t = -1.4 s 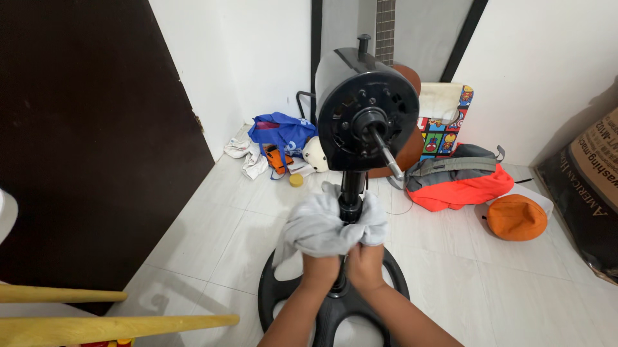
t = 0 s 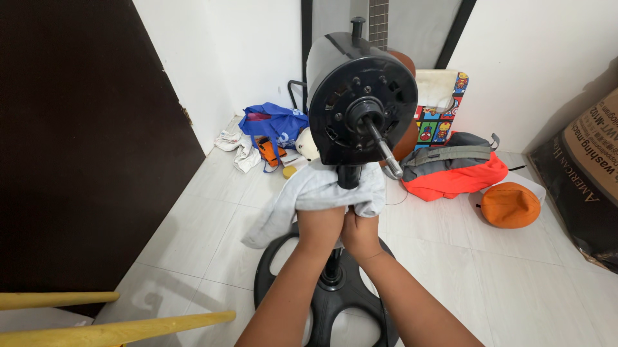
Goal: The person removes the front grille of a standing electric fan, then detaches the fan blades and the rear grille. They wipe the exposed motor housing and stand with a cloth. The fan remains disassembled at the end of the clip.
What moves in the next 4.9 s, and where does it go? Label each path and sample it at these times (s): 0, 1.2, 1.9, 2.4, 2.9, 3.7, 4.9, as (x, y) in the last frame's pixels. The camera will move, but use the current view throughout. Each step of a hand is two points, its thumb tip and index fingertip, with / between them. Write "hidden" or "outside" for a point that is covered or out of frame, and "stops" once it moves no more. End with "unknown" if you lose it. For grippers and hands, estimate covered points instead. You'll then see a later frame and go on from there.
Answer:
light gray cloth: (314, 196) (309, 226) (304, 281) (307, 267) outside hidden hidden
black fan stand with motor: (348, 180) (348, 180) (348, 199) (354, 226) (378, 231) hidden hidden
left hand: (344, 186)/(339, 180) (313, 223)/(306, 215) (317, 291)/(310, 287) (299, 277)/(285, 276) outside unknown
right hand: (350, 202)/(347, 180) (369, 218)/(378, 204) (329, 211)/(344, 193) (339, 239)/(344, 229) (327, 222)/(351, 224) unknown

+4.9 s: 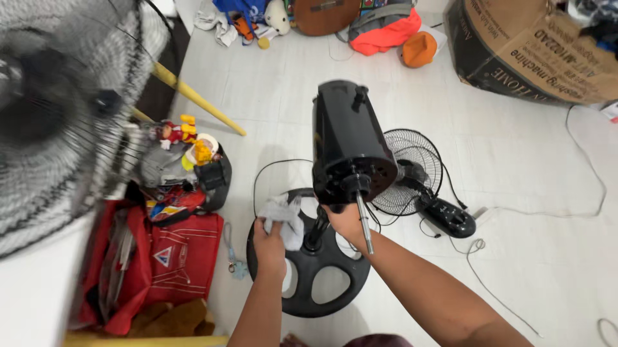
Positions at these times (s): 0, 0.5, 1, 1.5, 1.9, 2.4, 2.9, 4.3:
light gray cloth: (283, 217) (293, 183) (303, 211) (290, 246) (283, 261) (298, 244) (285, 237) (211, 222)
black fan stand with motor: (333, 198) (323, 183) (321, 177) (325, 169) stops
left hand: (279, 218)/(271, 211) (289, 175)/(281, 169) (293, 191)/(288, 183) (293, 239)/(294, 228) (287, 248)/(290, 239) (302, 225)/(304, 217) (284, 224)/(284, 212) (12, 86)/(22, 72)
right hand: (319, 202)/(324, 188) (310, 186)/(320, 173) (320, 191)/(336, 166) (307, 231)/(298, 208) (299, 245)/(293, 227) (367, 257)/(369, 257) (304, 259)/(310, 243) (214, 215)/(211, 195)

